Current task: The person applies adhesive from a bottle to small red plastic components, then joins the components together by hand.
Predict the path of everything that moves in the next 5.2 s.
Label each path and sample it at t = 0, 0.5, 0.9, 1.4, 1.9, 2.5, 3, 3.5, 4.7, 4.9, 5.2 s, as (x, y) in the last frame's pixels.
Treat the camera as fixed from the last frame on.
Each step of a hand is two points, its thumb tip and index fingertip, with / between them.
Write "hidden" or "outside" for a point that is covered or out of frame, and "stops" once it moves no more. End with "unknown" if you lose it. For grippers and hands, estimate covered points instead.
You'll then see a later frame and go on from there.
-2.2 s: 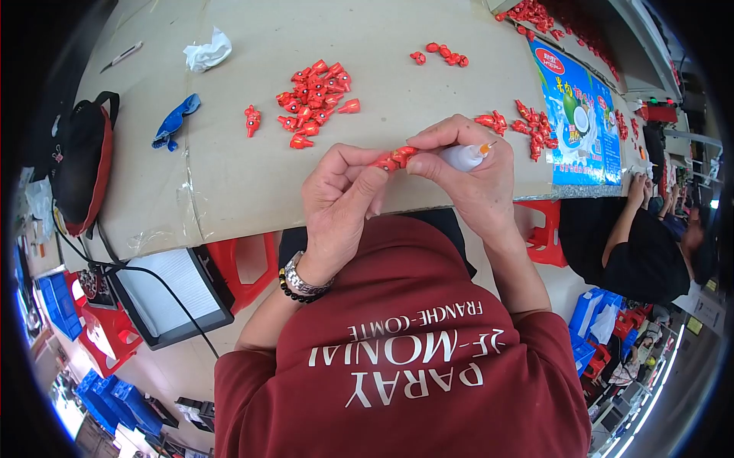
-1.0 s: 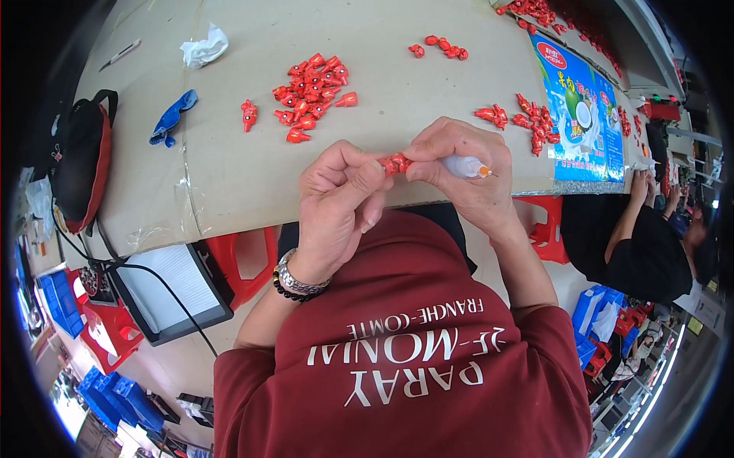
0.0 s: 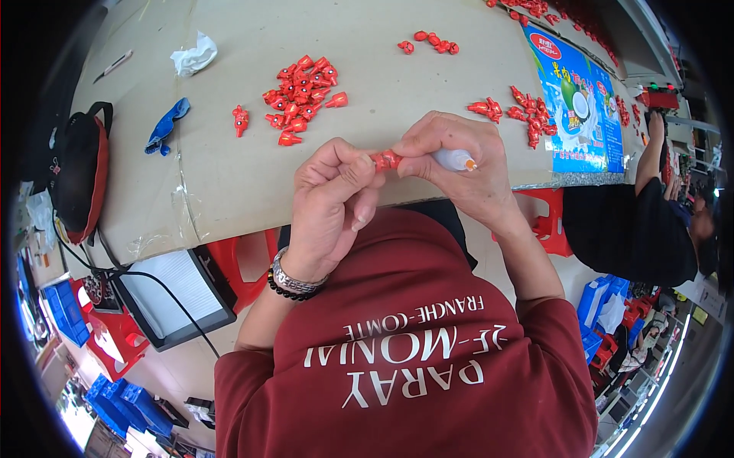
white glue bottle with orange nozzle: (454, 160) (454, 156) (455, 152) (457, 158) (467, 150) (462, 185) (458, 167) (451, 158) (454, 169) stops
small rounded red plastic piece: (391, 159) (390, 158) (390, 158) (391, 159) (406, 143) (395, 158) (397, 159) (394, 156) (396, 165) stops
left hand: (362, 153)/(366, 167) (361, 155)/(365, 164) (367, 166)/(368, 164) (367, 164)/(369, 165) (358, 156)/(369, 154) (357, 151)/(374, 166) (364, 149)/(378, 172) (369, 155)/(376, 159) (378, 163)/(384, 168) unknown

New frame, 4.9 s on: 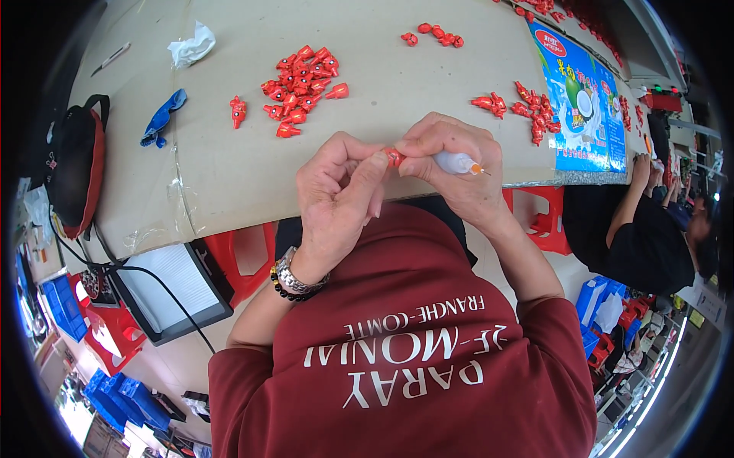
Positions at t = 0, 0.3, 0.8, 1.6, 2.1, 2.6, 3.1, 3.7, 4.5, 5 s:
white glue bottle with orange nozzle: (455, 164) (455, 163) (455, 162) (448, 166) (458, 158) (465, 146) (464, 158) (461, 151) (458, 151) (457, 157)
red plastic cone piece: (389, 157) (388, 156) (391, 150) (400, 149) (400, 146) (401, 152) (405, 152) (408, 150) (409, 152) (427, 146)
small rounded red plastic piece: (397, 158) (396, 159) (400, 151) (410, 150) (409, 148) (421, 149) (422, 151) (422, 146) (420, 145) (441, 141)
right hand: (398, 166)/(409, 154) (396, 167)/(408, 153) (398, 165)/(405, 150) (397, 169)/(404, 156) (400, 158)/(412, 146) (418, 142)/(420, 146) (411, 159)/(412, 152) stops

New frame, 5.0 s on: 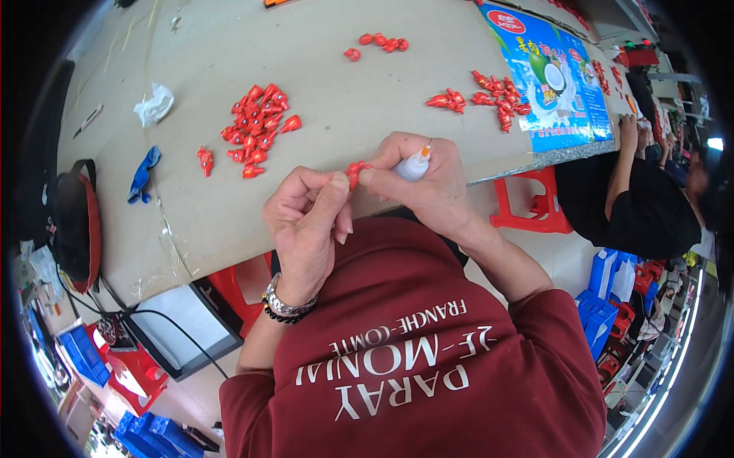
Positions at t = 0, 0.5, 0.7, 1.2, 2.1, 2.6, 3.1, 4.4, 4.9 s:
white glue bottle with orange nozzle: (413, 166) (569, 103) (577, 108) (569, 112) (430, 137) (413, 165) (400, 167) (396, 174) (393, 180)
red plastic cone piece: (352, 175) (523, 71) (545, 92) (539, 96) stops
small rounded red plastic piece: (361, 168) (534, 74) (554, 96) (549, 97) stops
red plastic cone piece: (291, 124) (291, 124) (291, 124) (291, 124) (332, 166) (328, 172) (333, 177) (323, 179) (321, 180)
left hand: (339, 180)/(342, 187) (354, 169)/(344, 151) (329, 110)/(322, 94) (267, 115)/(262, 101) (335, 177)/(322, 162) (323, 184)/(330, 163) (329, 185)/(336, 167) (330, 188)/(310, 167) (328, 189)/(306, 170)
right hand: (366, 175)/(374, 177) (537, 83)/(537, 85) (558, 94)/(559, 98) (547, 96)/(549, 88) (419, 157)/(423, 124) (421, 177)/(431, 149) (418, 175)/(420, 159) (415, 181)/(420, 167) (413, 186)/(417, 169)

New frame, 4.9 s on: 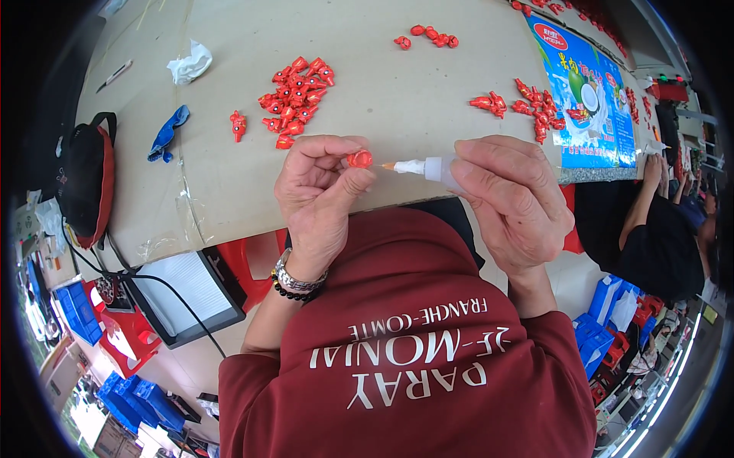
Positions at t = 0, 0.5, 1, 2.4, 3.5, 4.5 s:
white glue bottle with orange nozzle: (439, 169) (438, 170) (439, 162) (424, 33) (451, 122) (449, 145)
red plastic cone piece: (361, 159) (361, 161) (367, 158) (356, 167) (367, 155) (378, 160)
small rounded red plastic piece: (403, 42) (403, 42) (403, 42) (399, 40) (397, 134) (389, 155)
left hand: (368, 169)/(348, 147) (371, 170)/(347, 146) (372, 170)/(357, 147) (353, 178)/(351, 155) (362, 166)/(361, 146) (374, 173)/(369, 158)
right hand: (455, 179)/(467, 163) (453, 180)/(464, 165) (457, 172)/(466, 160) (414, 41)/(422, 36) (395, 138)/(404, 122) (395, 159)/(411, 149)

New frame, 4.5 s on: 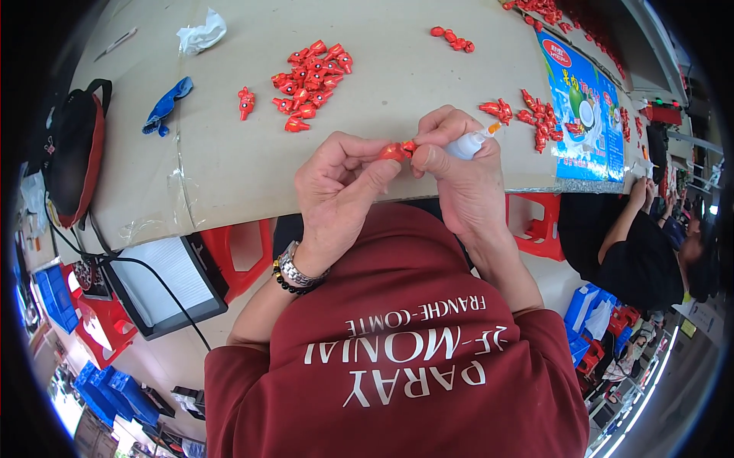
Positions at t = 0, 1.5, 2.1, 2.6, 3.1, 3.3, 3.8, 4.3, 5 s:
white glue bottle with orange nozzle: (468, 144) (465, 167) (461, 164) (468, 153) (467, 172) (466, 172) (468, 146) (463, 159) (461, 165)
red plastic cone piece: (392, 152) (402, 167) (401, 163) (394, 147) (400, 159) (400, 160) (398, 152) (402, 160) (398, 163)
small rounded red plastic piece: (409, 148) (412, 165) (409, 159) (408, 150) (413, 162) (413, 163) (416, 151) (415, 155) (413, 160)
left hand: (388, 164)/(384, 149) (393, 174)/(393, 162) (393, 173)/(388, 161) (385, 153)/(381, 143) (389, 164)/(388, 161) (390, 166)/(389, 163) (395, 159)/(396, 156) (389, 161)/(393, 162) unknown
right hand: (413, 152)/(430, 144) (407, 175)/(424, 165) (404, 172)/(422, 163) (414, 163)/(420, 138) (409, 172)/(422, 157) (407, 177)/(420, 161) (419, 149)/(422, 141) (409, 158)/(419, 154) (406, 165)/(423, 160)

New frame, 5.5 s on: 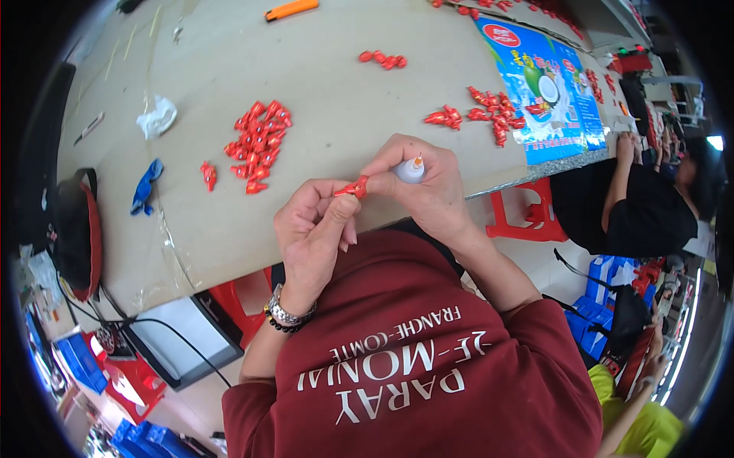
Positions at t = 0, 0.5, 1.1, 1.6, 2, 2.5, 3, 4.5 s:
white glue bottle with orange nozzle: (411, 169) (501, 128) (463, 152) (473, 160) (455, 153) (442, 159) (456, 161) (429, 211)
red plastic cone piece: (350, 190) (475, 116) hidden hidden hidden (477, 117) stops
small rounded red plastic piece: (361, 183) (484, 117) hidden hidden hidden (486, 121) stops
red plastic cone piece: hidden hidden hidden hidden (342, 146) (344, 184) (341, 179) (358, 195)
left hand: (353, 197)/(352, 189) (284, 174)/(272, 167) (291, 122)/(273, 119) (300, 127)/(300, 118) (345, 150)/(349, 133) (343, 186)/(354, 166) (332, 182)/(350, 155) (347, 193)/(361, 186)
right hand: (372, 185)/(373, 178) (474, 124)/(476, 118) (444, 145)/(449, 135) (444, 159)/(446, 142) (439, 167)/(444, 132) (428, 180)/(434, 139) (451, 176)/(468, 147) (420, 229)/(444, 215)

